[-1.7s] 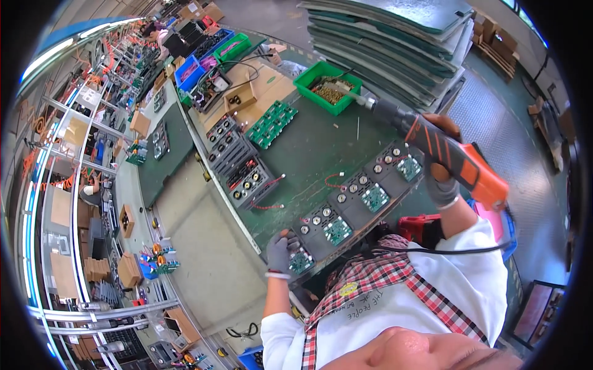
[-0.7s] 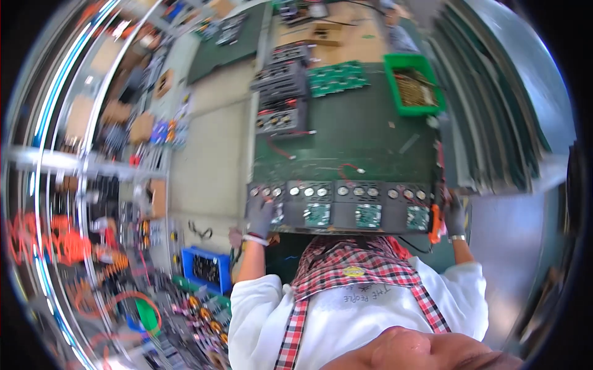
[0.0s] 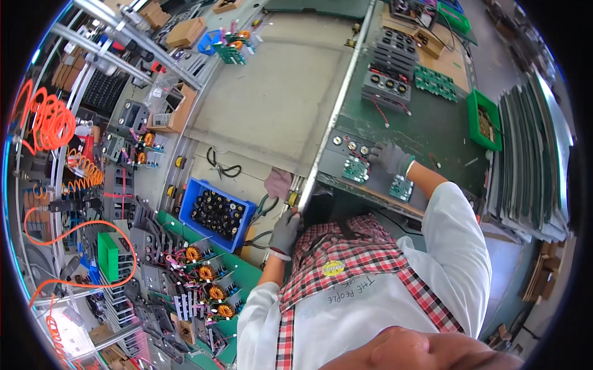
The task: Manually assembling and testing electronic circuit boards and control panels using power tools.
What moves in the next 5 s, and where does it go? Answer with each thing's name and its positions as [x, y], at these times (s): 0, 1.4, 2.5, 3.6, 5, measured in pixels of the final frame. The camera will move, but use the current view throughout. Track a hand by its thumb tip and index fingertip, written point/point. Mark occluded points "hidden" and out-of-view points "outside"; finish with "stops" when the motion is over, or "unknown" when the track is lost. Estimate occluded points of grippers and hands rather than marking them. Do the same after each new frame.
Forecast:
grey control panel with green circuit board: [347, 155] [315, 12] stops
grey control panel with green circuit board: [393, 178] [325, 0] stops
beige conveyor pallet board: [273, 97] [273, 97] [293, 50] [307, 16] [307, 16]
dark green conveyor pallet board: [556, 148] hidden hidden hidden [565, 171]
left hand: [297, 216]/[298, 209] [285, 225]/[283, 222] [291, 222]/[288, 221] [375, 206]/[375, 198] [475, 171]/[470, 166]
right hand: [381, 162]/[375, 158] [276, 145]/[270, 135] [309, 99]/[305, 88] [548, 201]/[561, 214] [533, 194]/[540, 181]

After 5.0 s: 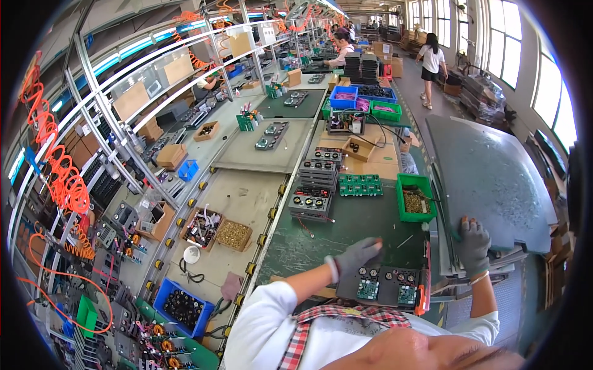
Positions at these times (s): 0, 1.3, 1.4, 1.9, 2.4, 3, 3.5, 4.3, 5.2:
grey control panel with green circuit board: [361, 284] hidden hidden hidden hidden [362, 281] [366, 277] [351, 207] [237, 222]
grey control panel with green circuit board: [401, 289] hidden hidden hidden hidden [396, 285] [396, 282] [362, 226] [232, 256]
dark green conveyor pallet board: [486, 185] [277, 213] [262, 220] [233, 234] [226, 237] [227, 237] [223, 233] stops
left hand: [379, 247]/[381, 244] [200, 239]/[204, 247] [193, 244]/[198, 250] [179, 240]/[176, 242] [207, 260]/[199, 252] [223, 281]/[215, 273] [269, 319]/[262, 311] [171, 368]/[164, 368] [169, 364]/[169, 366]
right hand: [464, 233]/[467, 217] [346, 163]/[346, 175] [324, 171]/[327, 181] [284, 233]/[281, 238] [259, 242]/[262, 244] [395, 276]/[393, 274] [392, 274]/[389, 271] [373, 235]/[370, 233] [247, 235]/[248, 232]

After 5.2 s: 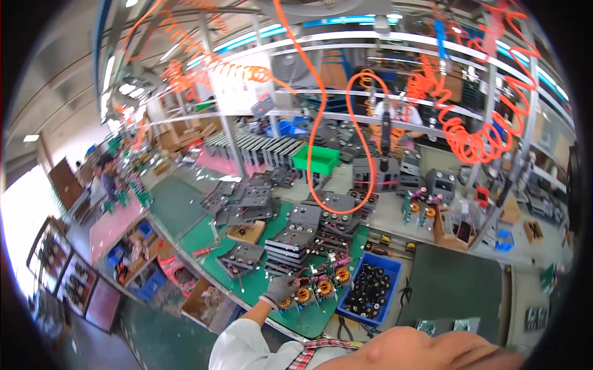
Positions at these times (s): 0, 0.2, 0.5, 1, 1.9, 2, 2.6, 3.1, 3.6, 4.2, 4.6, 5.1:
grey control panel with green circuit board: [428, 327] [430, 322] [432, 315] [430, 327] [437, 323] stops
pair of circuit boards with copper coils: [295, 298] [292, 301] [295, 297] [297, 299] [246, 306] [239, 302] [351, 253] [480, 269] [503, 270] [495, 271] [493, 272] [507, 272]
left hand: [298, 281]/[295, 278] [294, 285]/[291, 284] [296, 285]/[291, 283] [294, 287]/[288, 286] [252, 285]/[250, 284] [245, 281]/[244, 281] [309, 222]/[309, 220] [474, 258]/[472, 256] [506, 262]/[504, 259] [481, 264]/[479, 253] [473, 274]/[474, 262] [460, 269]/[457, 273]
right hand: [448, 338]/[450, 336] [446, 336]/[448, 336] [448, 329]/[450, 331] [447, 334]/[448, 333] [416, 337]/[419, 327] [421, 343]/[424, 334] [440, 354]/[442, 347] [428, 357]/[433, 352] [420, 361]/[426, 357] [423, 360]/[430, 355] [422, 359]/[428, 356] [431, 357]/[436, 353]

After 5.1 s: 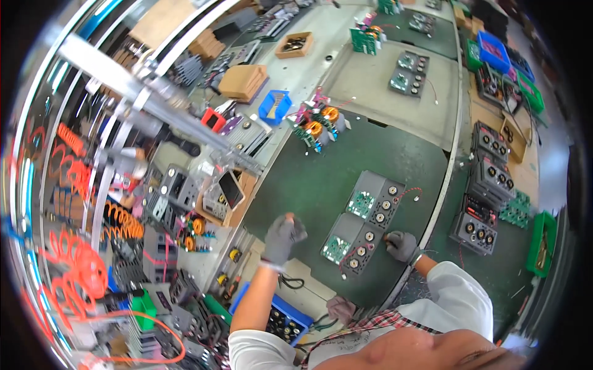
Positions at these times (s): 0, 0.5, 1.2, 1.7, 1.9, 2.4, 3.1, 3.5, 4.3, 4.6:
pair of circuit boards with copper coils: [268, 351] [268, 351] [264, 348] [360, 340] [459, 300] [497, 252] hidden hidden hidden hidden
black pneumatic ratchet with orange hose: [120, 298] hidden hidden hidden hidden hidden hidden hidden [122, 201] [115, 208]
left hand: [289, 219]/[294, 216] [326, 334]/[322, 327] [256, 340]/[242, 333] [347, 337]/[345, 331] [456, 297]/[457, 290] [511, 250]/[509, 242] [317, 344]/[312, 339] outside outside outside
right hand: [389, 248]/[387, 240] [397, 193]/[394, 188] [371, 323]/[368, 316] [426, 324]/[424, 318] [440, 321]/[438, 315] [458, 324]/[457, 317] [414, 305]/[408, 300] [321, 346]/[316, 343] [132, 229]/[125, 229] [125, 237]/[118, 240]

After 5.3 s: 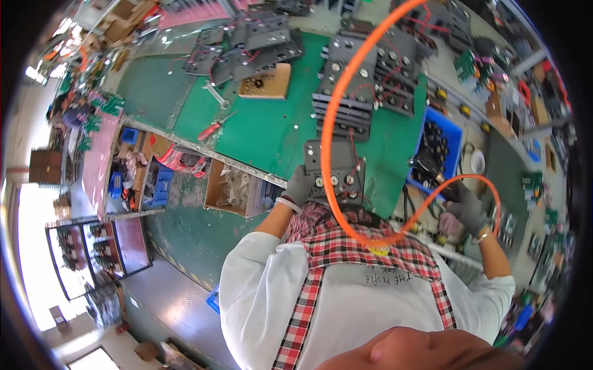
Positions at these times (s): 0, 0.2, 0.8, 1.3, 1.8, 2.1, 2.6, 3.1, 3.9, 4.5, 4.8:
grey control panel with round terminals: [331, 166] [331, 166] [335, 169] [336, 166] [337, 168] [343, 153] [343, 147] [351, 149] [338, 149] [224, 124] [238, 126]
black pneumatic ratchet with orange hose: [439, 183] [395, 203] [379, 197] [373, 194] [376, 196] [368, 191] [368, 190] [367, 197] [349, 193] [390, 186] [387, 203]
left hand: [314, 175]/[313, 170] [319, 182]/[319, 166] [318, 172]/[320, 170] [316, 167]/[317, 169] [321, 165]/[321, 167] [321, 155]/[326, 153] [319, 151]/[322, 152] [325, 150]/[330, 150] [311, 153]/[310, 145] [221, 138]/[214, 133] [265, 135]/[255, 129]
right hand: [446, 203]/[447, 182] [399, 232]/[401, 214] [380, 227]/[385, 212] [376, 223]/[383, 209] [388, 225]/[393, 207] [380, 222]/[386, 201] [373, 225]/[384, 198] [375, 227]/[384, 202] [361, 209]/[363, 191] [394, 220]/[399, 200] [393, 236]/[396, 221]

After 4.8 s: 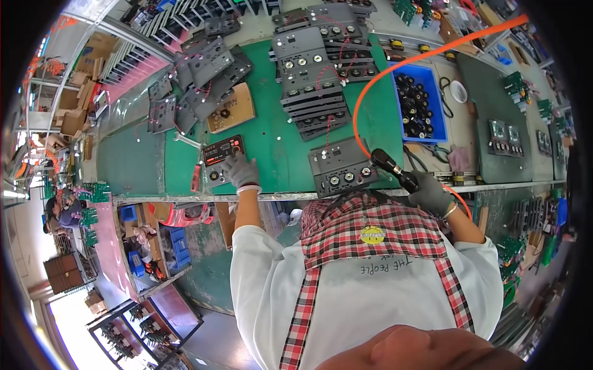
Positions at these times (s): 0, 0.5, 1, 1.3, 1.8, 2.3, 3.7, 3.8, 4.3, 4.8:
grey control panel with round terminals: [342, 166] [344, 160] [362, 171] [358, 164] [357, 164] [362, 165] [366, 166] [366, 165] [363, 175] [373, 174]
black pneumatic ratchet with orange hose: [395, 170] [385, 175] [382, 177] [375, 168] [359, 171] [357, 173] [373, 169] [373, 169] [370, 167] [358, 168]
left hand: [252, 157]/[240, 156] [325, 174]/[320, 171] [327, 174]/[319, 168] [323, 165]/[316, 160] [328, 169]/[320, 163] [341, 177]/[323, 163] [333, 168]/[326, 165] [333, 167]/[325, 164] [341, 171]/[329, 163] [348, 173]/[341, 158]
right hand: [414, 199]/[411, 183] [400, 193]/[404, 180] [401, 185]/[399, 180] [396, 185]/[397, 172] [377, 176]/[373, 168] [380, 185]/[375, 169] [391, 178]/[393, 170] [391, 176]/[394, 169] [391, 172]/[388, 167] [380, 181]/[377, 164]

